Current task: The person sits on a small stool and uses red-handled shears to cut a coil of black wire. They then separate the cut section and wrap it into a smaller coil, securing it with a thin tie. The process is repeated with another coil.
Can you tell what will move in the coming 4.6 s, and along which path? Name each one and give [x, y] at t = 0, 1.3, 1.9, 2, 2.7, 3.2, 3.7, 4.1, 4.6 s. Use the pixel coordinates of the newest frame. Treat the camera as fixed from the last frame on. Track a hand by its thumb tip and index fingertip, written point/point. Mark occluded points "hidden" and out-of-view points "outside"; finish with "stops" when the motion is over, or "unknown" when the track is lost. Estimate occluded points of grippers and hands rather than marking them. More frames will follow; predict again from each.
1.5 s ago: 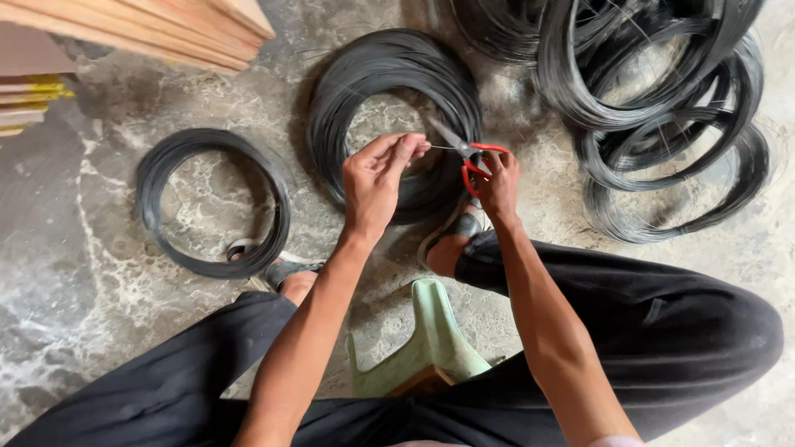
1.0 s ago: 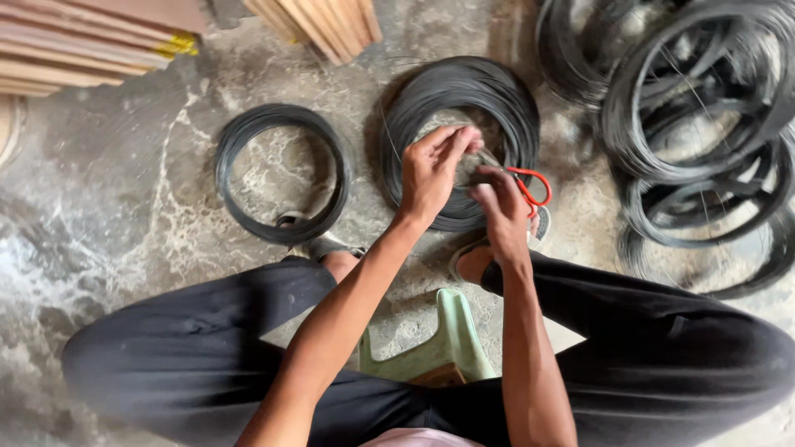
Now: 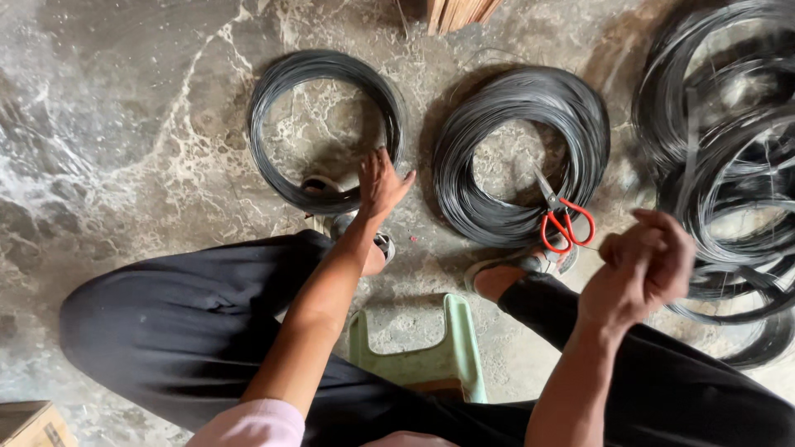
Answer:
thin tie wire: [596, 250] hidden hidden [507, 164] [370, 154] [369, 130] [375, 140] [379, 148] [382, 151]
left hand: [416, 178]/[382, 154] [473, 162]/[479, 182] [353, 189]/[343, 194] [331, 170]/[312, 171] [368, 143]/[374, 141] [367, 145]/[373, 143] [364, 147]/[372, 144] [375, 158]/[382, 156] [373, 148]/[377, 151]
right hand: [660, 234]/[637, 230] [631, 232]/[621, 217] [552, 164]/[557, 159] [513, 157]/[512, 158] [370, 163]/[369, 165] [373, 147]/[411, 141] [375, 150]/[389, 153] [409, 132]/[396, 146] [398, 136]/[396, 153]

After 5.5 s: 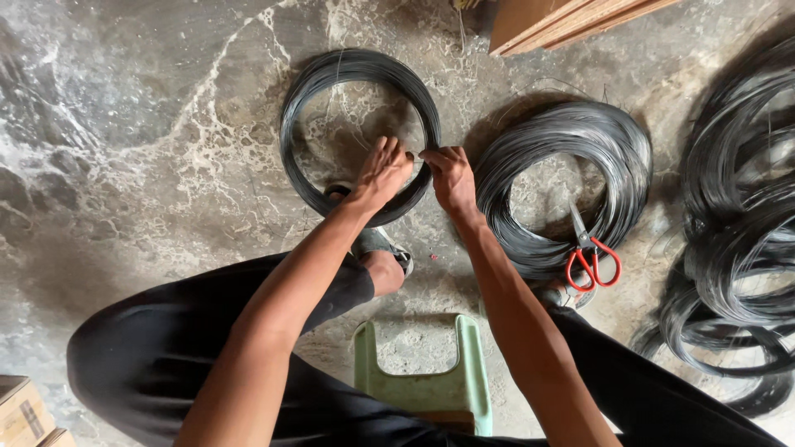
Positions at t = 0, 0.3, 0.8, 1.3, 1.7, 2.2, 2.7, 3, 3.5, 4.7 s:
thin tie wire: [419, 156] [417, 156] [421, 160] [420, 163] [433, 166] [432, 174] [435, 172] [432, 171] [428, 170] [437, 173]
left hand: [401, 171]/[400, 173] [402, 181]/[405, 175] [411, 194]/[422, 180] [420, 162]/[412, 163] [405, 154]/[408, 158] [408, 153]/[414, 159] [411, 171]/[418, 178] [418, 182]/[423, 189] [439, 197]/[450, 193] [428, 171]/[431, 174]
right hand: [426, 167]/[420, 162] [420, 170]/[412, 165] [418, 169]/[411, 167] [425, 168]/[419, 167] [454, 175]/[441, 171] [471, 174]/[459, 180] [468, 153]/[456, 160] [450, 145]/[440, 156] [427, 161]/[417, 144] [452, 165]/[446, 174]

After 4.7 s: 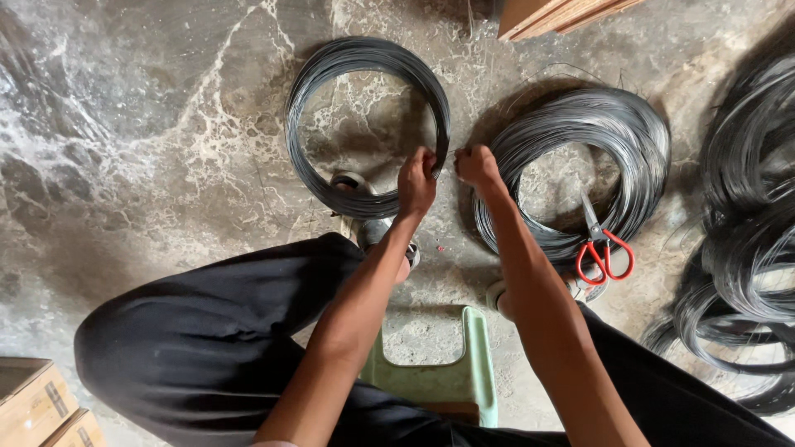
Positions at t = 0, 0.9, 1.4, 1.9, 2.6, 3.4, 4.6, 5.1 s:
left hand: [435, 161]/[438, 163] [429, 166]/[430, 167] [426, 171]/[426, 156] [432, 163]/[436, 166] [419, 187]/[434, 150] [434, 167]/[433, 169] [429, 177]/[437, 151] [433, 165]/[437, 162]
right hand: [461, 154]/[455, 164] [443, 170]/[447, 159] [432, 170]/[428, 182] [459, 161]/[458, 171] [442, 179]/[453, 155] [446, 180]/[450, 155] [442, 158]/[441, 163] [432, 153]/[441, 168]

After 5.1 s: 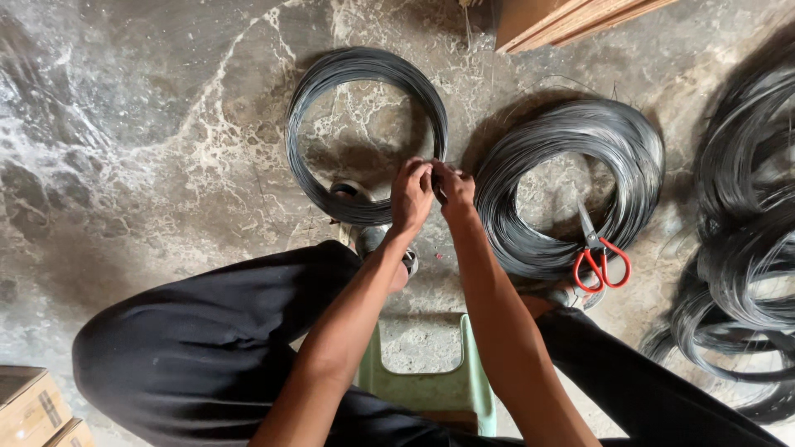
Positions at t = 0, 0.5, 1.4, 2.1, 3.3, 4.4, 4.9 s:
small black wire coil: [366, 135] [378, 137] [376, 138] [373, 143] [438, 208] [486, 294] [477, 292]
thin tie wire: hidden hidden [410, 166] hidden hidden hidden [496, 291]
left hand: [432, 172]/[435, 170] [442, 190]/[443, 174] [375, 141]/[378, 144] [265, 99]/[274, 110] [402, 193]/[397, 195] [483, 292]/[482, 302] [475, 292]/[474, 297]
right hand: [431, 161]/[439, 176] [437, 193]/[435, 191] [431, 189]/[429, 184] [425, 193]/[424, 188] [412, 209]/[414, 234] [508, 314]/[522, 310] [538, 343]/[525, 313]

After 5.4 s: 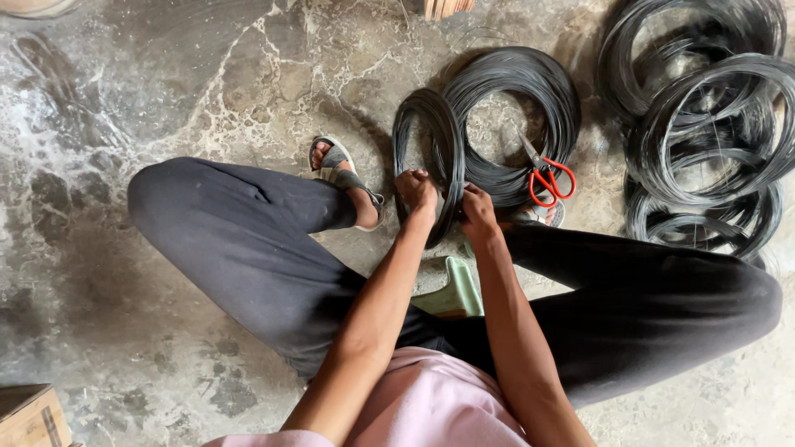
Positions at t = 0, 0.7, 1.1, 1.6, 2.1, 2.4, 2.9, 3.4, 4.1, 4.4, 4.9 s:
small black wire coil: [429, 168] [426, 171] [417, 165] [400, 154] [393, 148] [389, 144] [397, 137] [403, 149] [430, 162] [435, 167] [433, 177]
thin tie wire: hidden hidden hidden hidden hidden hidden [406, 110] [411, 160] hidden hidden hidden
left hand: [417, 172]/[421, 177] [420, 179]/[421, 185] [438, 162]/[424, 167] [404, 169]/[391, 149] [387, 154]/[374, 145] [378, 149]/[367, 143] [395, 142]/[377, 138] [410, 152]/[396, 153] [465, 189]/[455, 149] [476, 206]/[474, 164] [485, 216]/[486, 189]
right hand: [450, 193]/[448, 188] [435, 197]/[433, 205] [431, 192]/[431, 198] [401, 184]/[408, 196] [386, 167]/[399, 182] [380, 167]/[392, 180] [382, 160]/[393, 172] [408, 168]/[429, 184] [478, 188]/[493, 196] [484, 205]/[495, 212] [464, 219]/[477, 202]

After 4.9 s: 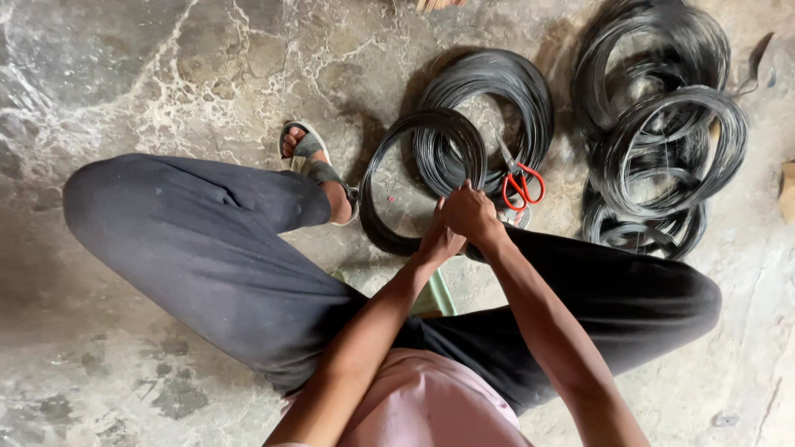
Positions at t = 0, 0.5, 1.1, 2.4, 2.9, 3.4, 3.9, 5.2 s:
small black wire coil: [422, 181] [423, 181] [412, 172] [392, 151] [417, 146] [403, 147] [397, 137] [393, 161]
thin tie wire: hidden hidden hidden [396, 133] [436, 139] [428, 122] [410, 118] hidden
left hand: [476, 227]/[479, 201] [466, 211]/[465, 187] [422, 184]/[429, 172] [390, 157]/[374, 134] [426, 164]/[414, 135] [403, 154]/[397, 122] [383, 154]/[380, 117] [430, 177]/[418, 152]
right hand: [449, 225]/[461, 208] [490, 201]/[480, 198] [444, 198]/[441, 187] [390, 172]/[385, 170] [427, 189]/[422, 190] [389, 192]/[386, 190] [361, 175]/[355, 168] [412, 165]/[406, 168]

